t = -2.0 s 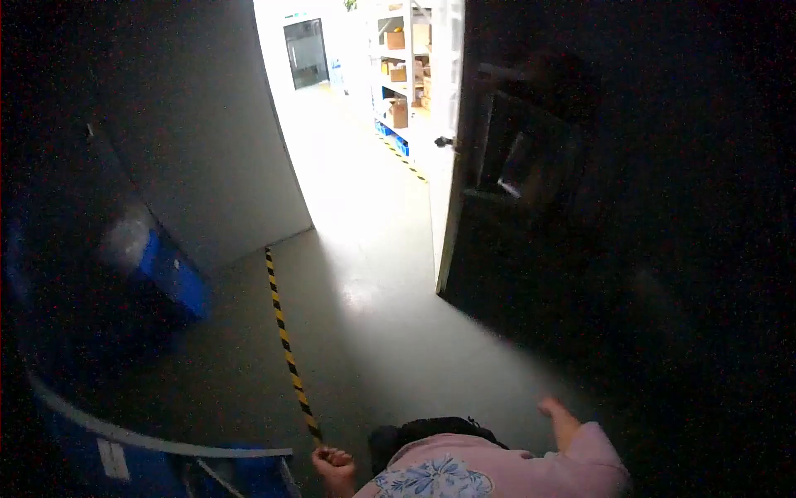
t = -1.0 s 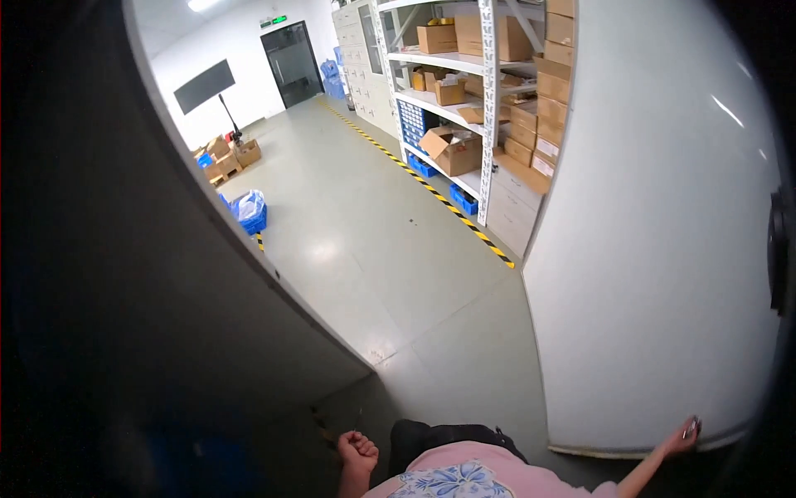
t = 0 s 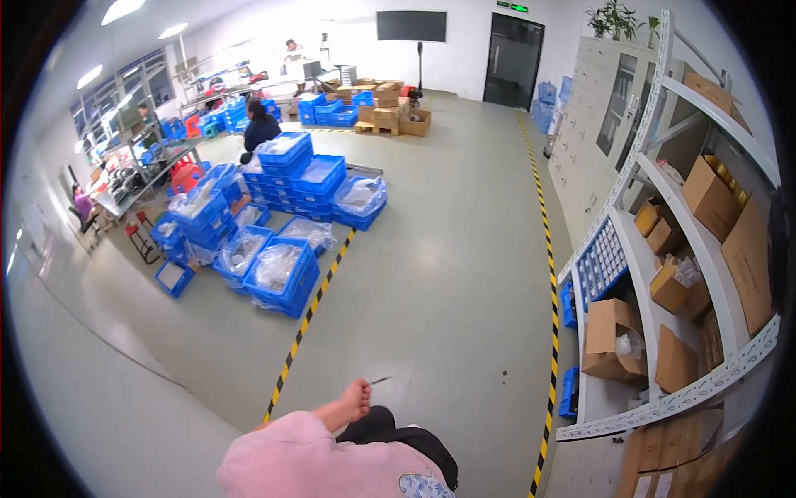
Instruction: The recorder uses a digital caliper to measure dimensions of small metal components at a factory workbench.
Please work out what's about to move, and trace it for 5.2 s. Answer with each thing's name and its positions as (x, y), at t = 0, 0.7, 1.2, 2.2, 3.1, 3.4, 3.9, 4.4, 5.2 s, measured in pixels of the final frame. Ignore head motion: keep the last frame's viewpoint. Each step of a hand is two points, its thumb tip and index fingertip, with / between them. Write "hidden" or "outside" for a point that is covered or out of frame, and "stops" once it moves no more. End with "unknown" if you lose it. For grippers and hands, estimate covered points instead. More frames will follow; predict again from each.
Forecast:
thin dark metal rod: (381, 380) (445, 255) (480, 194) (434, 114) (376, 90) (352, 91) (316, 94) (287, 95) hidden
left hand: (370, 384)/(364, 390) (437, 258)/(434, 262) (472, 191)/(470, 199) (431, 114)/(429, 116) (375, 90)/(375, 93) (352, 90)/(352, 93) (316, 94)/(317, 97) (285, 97)/(287, 98) (245, 106)/(245, 106)
right hand: outside (573, 293)/(563, 303) (487, 190)/(488, 201) (436, 113)/(438, 116) (377, 90)/(377, 89) (353, 90)/(353, 90) (317, 93)/(316, 94) (286, 95)/(286, 95) (246, 103)/(245, 103)

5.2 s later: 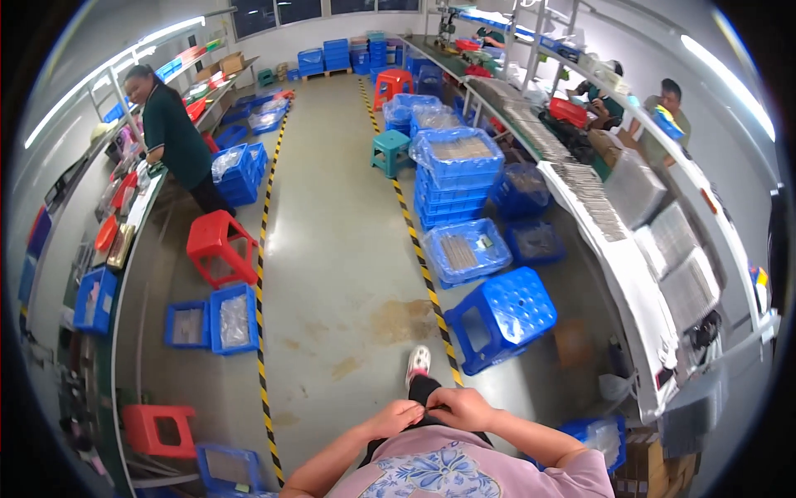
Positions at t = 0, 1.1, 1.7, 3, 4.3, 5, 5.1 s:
white cloth glove: hidden hidden (227, 79) (227, 79) (235, 83) (272, 81) (270, 83)
left hand: (423, 407)/(415, 422) (324, 145)/(322, 154) (296, 109)/(296, 112) (244, 95)/(248, 95) (239, 88)/(239, 95) (282, 85)/(273, 91) (280, 88)/(272, 94)
right hand: (434, 412)/(433, 404) (330, 147)/(331, 149) (296, 103)/(298, 104) (260, 84)/(262, 85) (235, 89)/(234, 89) (265, 87)/(264, 87) (265, 89)/(264, 89)

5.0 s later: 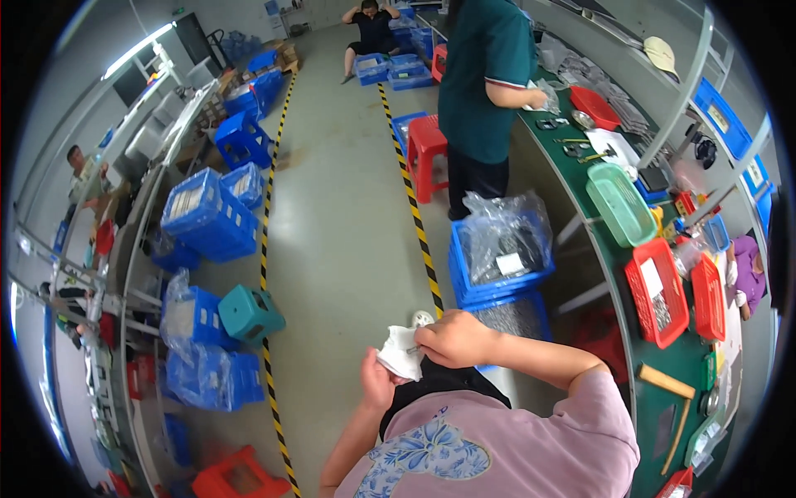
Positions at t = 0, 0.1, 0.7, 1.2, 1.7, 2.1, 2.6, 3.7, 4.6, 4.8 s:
thin dark metal rod: hidden hidden hidden hidden (362, 85) hidden hidden hidden hidden (430, 74)
white cloth glove: (400, 352) (389, 315) (341, 161) (331, 110) (357, 78) (381, 59) (388, 69) (362, 97) (399, 65) (430, 64)
red plastic stool: (427, 154) (427, 154) (427, 154) (427, 154) (427, 154) (427, 154) (427, 154) (421, 170) (377, 205) (377, 205)
left hand: (367, 346)/(404, 343) (362, 313)/(393, 314) (342, 178)/(341, 178) (328, 120)/(327, 120) (352, 82)/(351, 81) (380, 64)/(380, 64) (386, 74)/(386, 73) (365, 87)/(361, 89) (406, 75)/(403, 78) (427, 72)/(426, 74)
right hand: (430, 346)/(430, 338) (414, 312)/(414, 304) (350, 169)/(349, 166) (336, 110)/(337, 112) (360, 81)/(360, 85) (383, 60)/(380, 65) (391, 75)/(384, 79) (396, 172)/(394, 183) (402, 69)/(405, 67) (424, 74)/(425, 76)

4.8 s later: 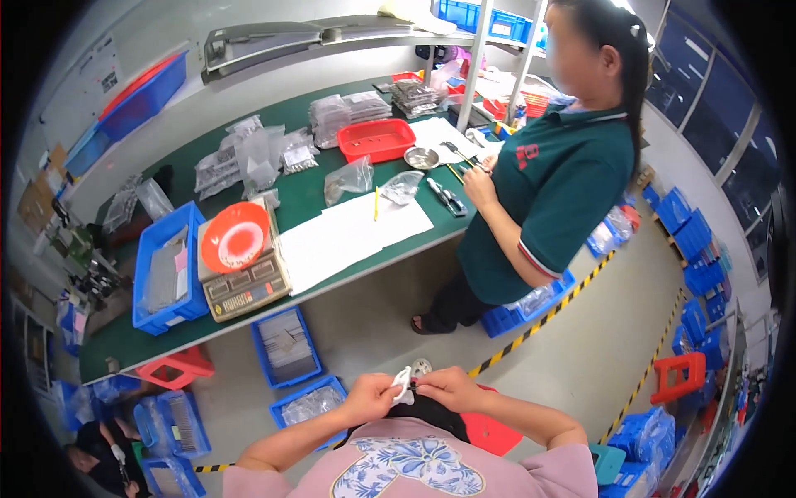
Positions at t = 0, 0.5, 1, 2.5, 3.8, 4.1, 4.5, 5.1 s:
thin dark metal rod: (414, 383) hidden hidden (390, 245) (411, 241) (401, 240) (403, 243) (396, 238)
white cloth glove: (403, 386) (422, 320) (394, 261) (381, 246) (394, 240) (392, 239) (393, 243) (382, 239)
left hand: (401, 392)/(398, 396) (413, 322)/(407, 325) (391, 256)/(388, 267) (382, 244)/(382, 253) (398, 231)/(401, 245) (394, 229)/(399, 243) (395, 234)/(400, 248) (386, 229)/(390, 243)
right hand: (423, 394)/(422, 391) (432, 323)/(430, 320) (404, 261)/(401, 271) (391, 251)/(398, 251) (406, 236)/(404, 248) (406, 246)/(412, 251) (404, 248)/(408, 254) (398, 242)/(404, 246)

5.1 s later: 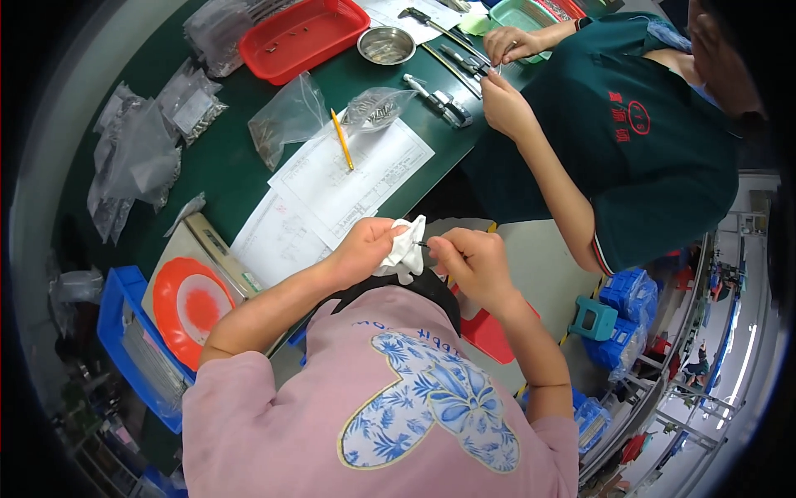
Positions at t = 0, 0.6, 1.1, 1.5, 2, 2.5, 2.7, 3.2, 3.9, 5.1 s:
thin dark metal rod: (424, 244) (428, 239) (420, 243) (422, 244) (418, 242) (391, 238) (396, 235) (389, 223) (379, 215) (331, 319)
white cloth glove: (403, 249) (395, 250) (390, 253) (391, 253) (391, 252) (378, 241) (356, 227) (301, 189) stops
left hand: (402, 226)/(413, 245) (396, 224)/(410, 241) (391, 229)/(404, 245) (392, 230)/(404, 245) (392, 231)/(406, 244) (363, 226)/(370, 241) (326, 215)/(335, 223) (330, 205)/(364, 203) (382, 230)/(388, 224) (318, 315)/(326, 313)
right hand: (432, 252)/(440, 254) (422, 244)/(430, 239) (416, 249)/(421, 243) (417, 249)/(422, 239) (407, 250)/(413, 243) (381, 240)/(386, 230) (380, 238)/(387, 231) (380, 229)/(385, 218) (390, 221)/(382, 220) (421, 37)/(420, 22)

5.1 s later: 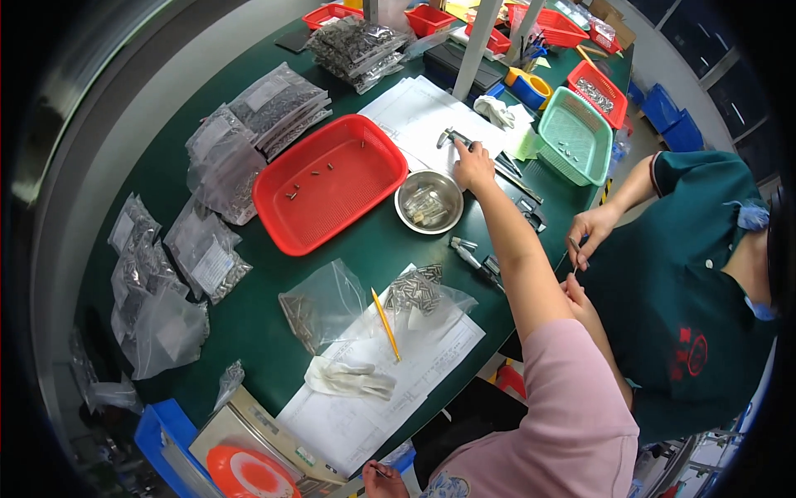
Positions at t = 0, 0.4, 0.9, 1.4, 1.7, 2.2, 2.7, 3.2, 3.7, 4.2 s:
thin dark metal rod: (379, 472) (381, 458) hidden hidden hidden outside outside outside outside outside
digital caliper: (470, 148) (468, 146) (470, 152) (457, 99) (336, 174) outside outside outside outside outside
left hand: (367, 469)/(375, 467) (369, 457)/(374, 457) (361, 456)/(368, 464) (352, 466)/(357, 466) (337, 479)/(334, 475) outside/(393, 495) outside outside outside outside
right hand: (461, 162)/(459, 141) (463, 155)/(462, 138) (466, 157)/(475, 148) (451, 117)/(463, 101) (353, 197)/(361, 154) outside outside outside outside outside

